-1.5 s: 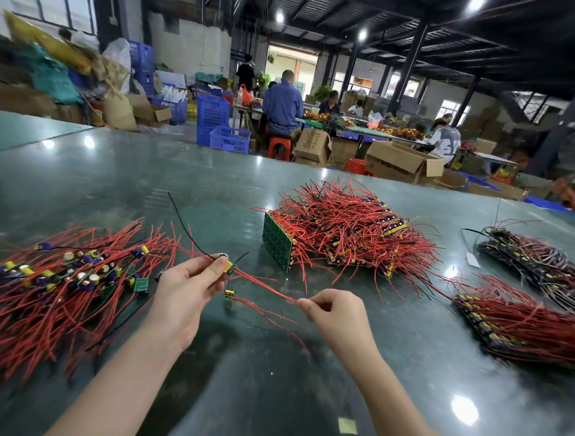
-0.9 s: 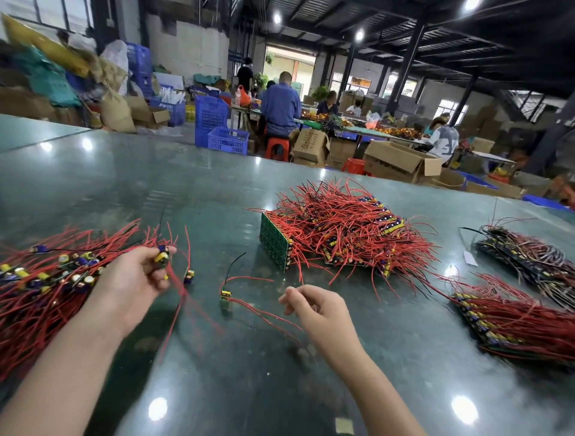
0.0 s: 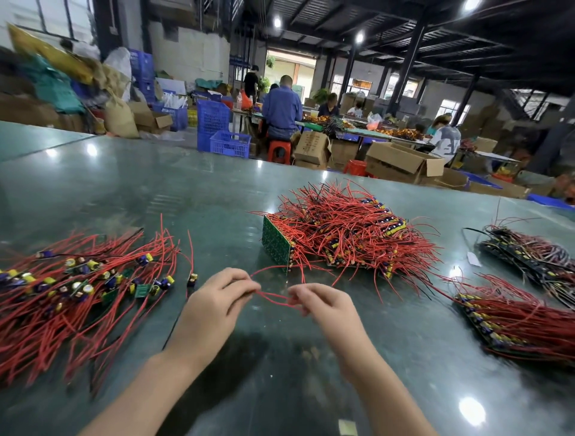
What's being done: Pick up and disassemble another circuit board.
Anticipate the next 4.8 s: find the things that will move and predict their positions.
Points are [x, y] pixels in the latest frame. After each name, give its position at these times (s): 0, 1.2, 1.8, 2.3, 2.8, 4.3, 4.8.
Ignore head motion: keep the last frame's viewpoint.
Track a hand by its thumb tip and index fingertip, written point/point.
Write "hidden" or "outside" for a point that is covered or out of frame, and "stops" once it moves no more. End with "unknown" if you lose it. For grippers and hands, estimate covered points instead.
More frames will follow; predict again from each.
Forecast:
small circuit board with red and black wires: [241, 293] [285, 332] [269, 323] [262, 325] [273, 324] [264, 323] [268, 325]
left hand: [248, 297]/[255, 291] [290, 323]/[301, 320] [281, 306]/[289, 314] [288, 305]/[278, 330] [291, 307]/[290, 342] [283, 300]/[280, 330] [288, 299]/[284, 330]
right hand: [294, 288]/[284, 297] [281, 302]/[285, 271] [301, 283]/[294, 286] [321, 269]/[306, 290] [324, 269]/[299, 277] [354, 258]/[309, 265] [299, 280]/[286, 293]

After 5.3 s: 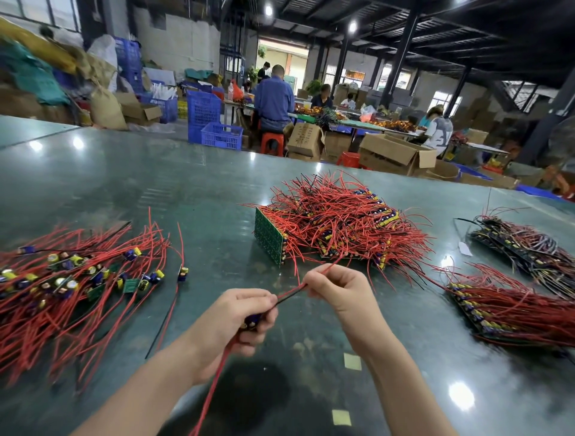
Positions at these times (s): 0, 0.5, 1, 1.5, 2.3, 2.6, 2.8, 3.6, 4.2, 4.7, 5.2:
small circuit board with red and black wires: [252, 321] [253, 322] [252, 317] [241, 310] [230, 304] [233, 308] [246, 301] [258, 285] [260, 282] [245, 282] [248, 278]
left hand: [288, 310]/[272, 325] [274, 300]/[262, 330] [269, 293]/[268, 323] [266, 299]/[244, 325] [257, 286]/[233, 307] [264, 292]/[240, 315] [266, 275]/[257, 300] [258, 281]/[268, 280] [259, 282]/[275, 283] [244, 276]/[261, 282] [252, 279]/[252, 281]
right hand: [306, 277]/[300, 283] [305, 274]/[303, 297] [276, 288]/[274, 294] [266, 299]/[271, 315] [298, 279]/[301, 288] [310, 271]/[303, 281] [328, 253]/[290, 270] [260, 306]/[259, 315] [267, 293]/[266, 313] [253, 304]/[253, 326] [269, 294]/[262, 309]

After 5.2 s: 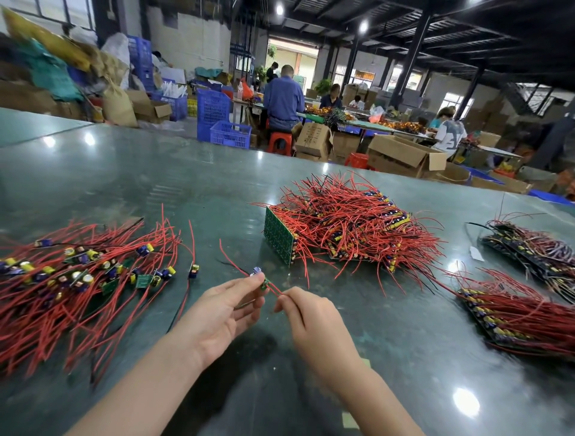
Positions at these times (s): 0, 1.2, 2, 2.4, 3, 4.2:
small circuit board with red and black wires: [260, 278] [230, 261] [226, 260] [211, 252] [208, 241] hidden
left hand: [265, 279]/[264, 281] [231, 256]/[231, 263] [227, 257]/[228, 261] [208, 249]/[211, 251] [207, 240]/[212, 244] [193, 270]/[196, 240]
right hand: [281, 294]/[273, 309] [278, 298]/[276, 323] [275, 316]/[262, 328] [268, 312]/[253, 325] [272, 309]/[276, 340] [279, 295]/[273, 314]

